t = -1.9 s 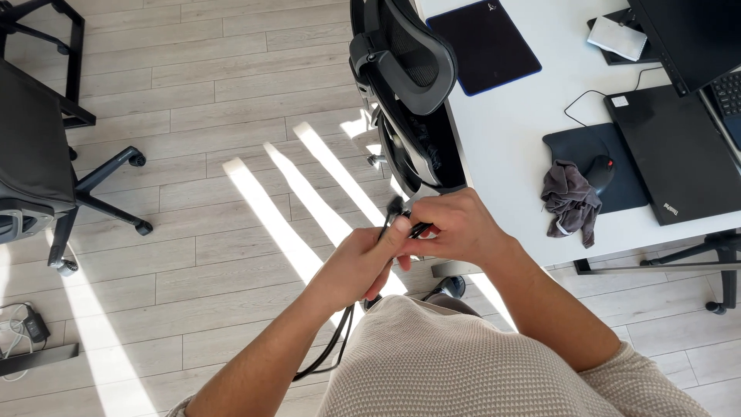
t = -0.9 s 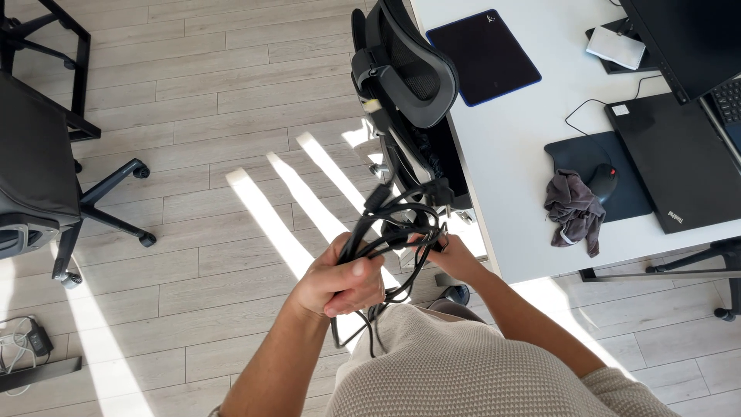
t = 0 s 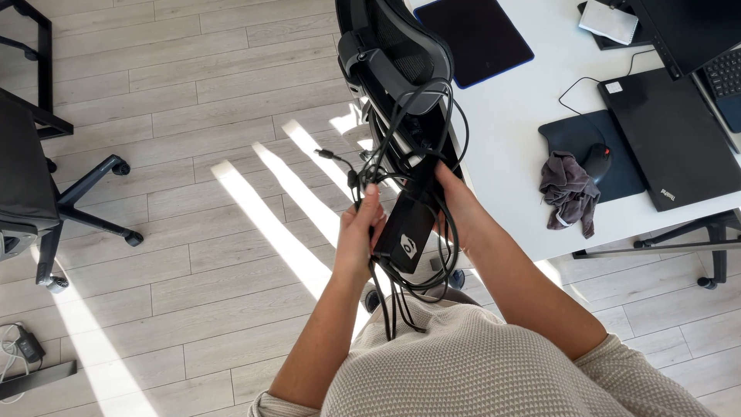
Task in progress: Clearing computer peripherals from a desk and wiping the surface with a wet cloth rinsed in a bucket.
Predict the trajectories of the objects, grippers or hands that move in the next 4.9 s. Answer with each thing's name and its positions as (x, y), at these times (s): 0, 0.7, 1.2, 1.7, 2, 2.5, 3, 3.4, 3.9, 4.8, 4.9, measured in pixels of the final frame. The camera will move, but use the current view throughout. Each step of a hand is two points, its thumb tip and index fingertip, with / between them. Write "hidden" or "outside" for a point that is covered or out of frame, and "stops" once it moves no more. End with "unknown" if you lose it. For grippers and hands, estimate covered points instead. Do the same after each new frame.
black power adapter with bundled cables: (410, 222) (422, 223) (539, 225) (739, 163) outside (705, 125) (708, 104) outside stops
gray-purple cleaning cloth: (570, 191) (570, 191) (570, 191) (570, 191) (570, 191) (570, 191) (570, 191) (570, 191) (581, 204) outside outside
left hand: (370, 186)/(372, 222) (446, 223)/(431, 200) (551, 221)/(538, 212) outside outside/(732, 119) (718, 116)/(687, 144) (723, 87)/(698, 120) (700, 105)/(684, 116) (590, 190)/(579, 170) outside outside
right hand: (441, 154)/(418, 173) (427, 156)/(411, 154) (625, 134)/(611, 124) outside outside (712, 79)/(716, 59) (685, 71)/(681, 64) outside (706, 115)/(702, 107) outside outside

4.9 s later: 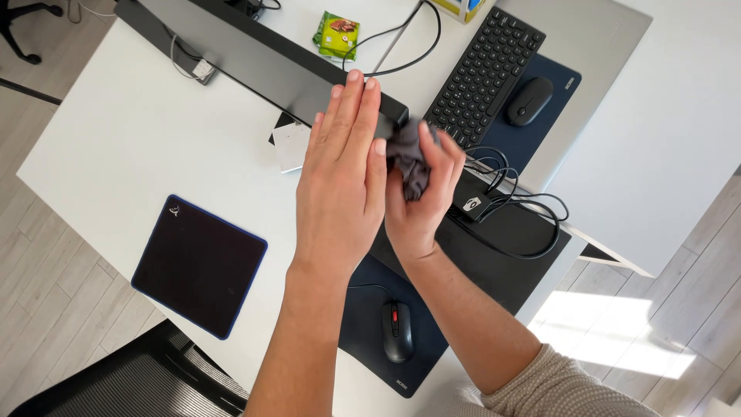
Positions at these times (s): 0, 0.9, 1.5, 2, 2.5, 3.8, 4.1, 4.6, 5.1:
gray-purple cleaning cloth: (409, 156) (389, 135) (297, 64) outside (48, 18) outside outside (281, 297) (182, 227)
black mouse pad with blue edging: (199, 265) (199, 265) (199, 265) (199, 265) (199, 265) (199, 265) (199, 265) (190, 249) (6, 260)
left hand: (375, 141)/(374, 85) (335, 177)/(330, 105) (245, 293)/(228, 265) unknown
right hand: (406, 166)/(426, 130) (367, 150)/(395, 85) (298, 110)/(253, 58) (148, 17)/outside (60, 37)/(15, 17) outside outside (258, 289)/(265, 267) (158, 240)/(138, 223)

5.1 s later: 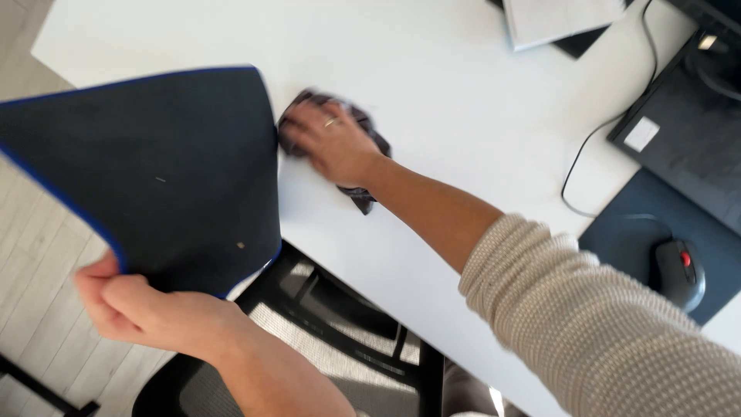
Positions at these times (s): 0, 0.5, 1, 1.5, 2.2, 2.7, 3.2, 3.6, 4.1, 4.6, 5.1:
gray-purple cleaning cloth: (333, 139) (495, 355) outside outside outside (632, 400) (571, 339) (357, 238) (485, 178) (328, 163) (473, 319)
black mouse pad with blue edging: (162, 174) (239, 253) (447, 214) (562, 254) (610, 269) (618, 266) stops
black wired mouse with red wheel: (678, 275) (678, 275) (678, 275) (701, 255) (717, 288) (702, 293) (703, 290) (712, 291) (699, 288) (688, 284) (678, 281)
left hand: (139, 280)/(142, 284) (153, 346)/(152, 367) (502, 296)/(507, 330) (705, 355)/(671, 363) outside/(728, 373) outside/(652, 403) (628, 307)/(651, 285) (327, 191)/(311, 169) (510, 108)/(516, 74) (319, 149)/(302, 121) (509, 334)/(492, 305)
right hand: (311, 156)/(284, 128) (485, 394)/(456, 383) (618, 412)/(611, 388) (708, 285)/outside (712, 322)/outside (702, 341)/outside (699, 335)/outside (713, 332)/outside unknown

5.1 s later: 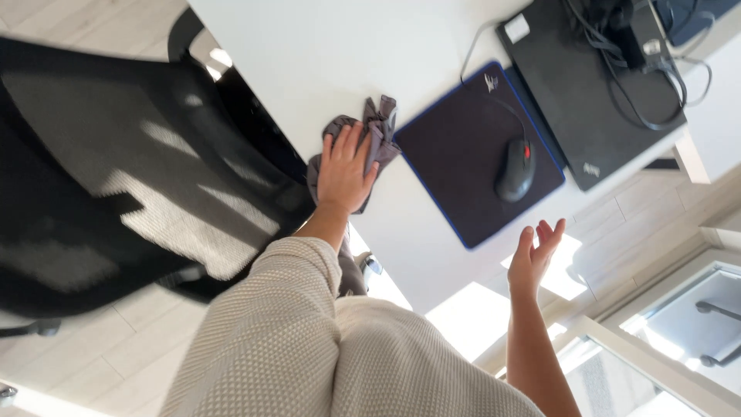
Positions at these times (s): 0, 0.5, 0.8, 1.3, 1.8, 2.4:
gray-purple cleaning cloth: (353, 151) (432, 348) (341, 388) outside outside outside
left hand: (377, 165)/(372, 132) (449, 356)/(450, 344) (384, 364)/(376, 354) outside outside outside
right hand: (527, 231)/(564, 221) (516, 345)/(525, 325) (376, 339)/(366, 325) outside outside outside

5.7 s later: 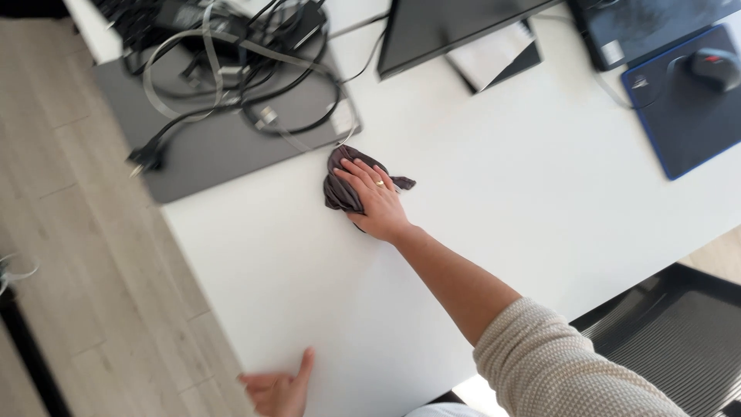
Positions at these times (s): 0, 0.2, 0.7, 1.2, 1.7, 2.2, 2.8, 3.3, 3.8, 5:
gray-purple cleaning cloth: (357, 183) (266, 217) (317, 408) (306, 360) (270, 221) (276, 225) stops
compact black keyboard with round keys: outside outside outside outside outside outside outside outside (256, 153) (514, 137)
left hand: (311, 353)/(240, 384) (309, 380)/(241, 385) outside outside outside outside outside outside (134, 56)/(136, 68) (242, 102)/(262, 102)
right hand: (355, 213)/(336, 172) (262, 257)/(237, 218) outside (268, 406)/(270, 370) (227, 229)/(250, 205) (160, 171)/(225, 165) (96, 155)/(133, 146) (17, 69)/(35, 59) (219, 199)/(231, 181) (533, 155)/(531, 153)

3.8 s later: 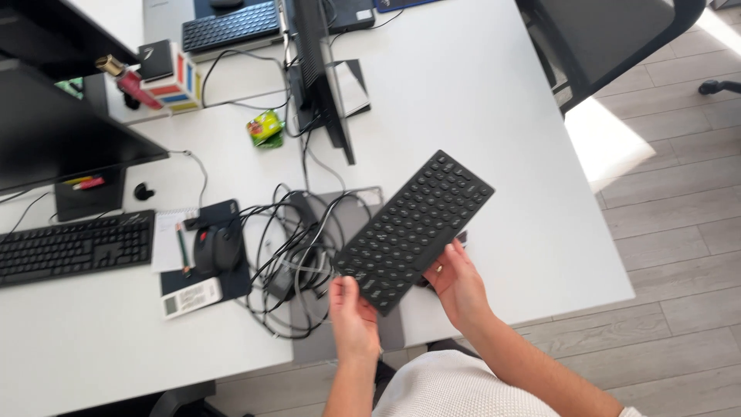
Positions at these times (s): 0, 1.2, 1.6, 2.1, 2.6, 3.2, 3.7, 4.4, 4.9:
compact black keyboard with round keys: (413, 229) (404, 87) (402, 78) (403, 86) stops
closed gray laptop: (338, 290) (338, 290) (338, 290) (350, 272) (369, 231) (374, 227) stops
tangled black and white cables with charger: (295, 261) (295, 261) (295, 261) (295, 261) (295, 261) (321, 222) (355, 210) (357, 219) (357, 219)
slim black wireless mouse: (228, 248) (228, 248) (228, 248) (228, 248) (228, 248) (228, 248) (228, 248) (228, 248) (250, 244)
left hand: (348, 277)/(352, 282) (362, 247)/(360, 238) (298, 360)/(284, 377) (302, 343)/(314, 342) (336, 280)/(342, 310) (336, 238)/(295, 220) (380, 223)/(356, 212) (320, 238)/(313, 225) (264, 247)/(218, 248)
right hand: (447, 246)/(437, 237) (424, 75)/(422, 76) (415, 96)/(407, 98) (365, 182)/(374, 184) (382, 147)/(383, 148) (431, 267)/(430, 224) (440, 266)/(426, 235) (430, 228)/(422, 219) (315, 239)/(306, 240)

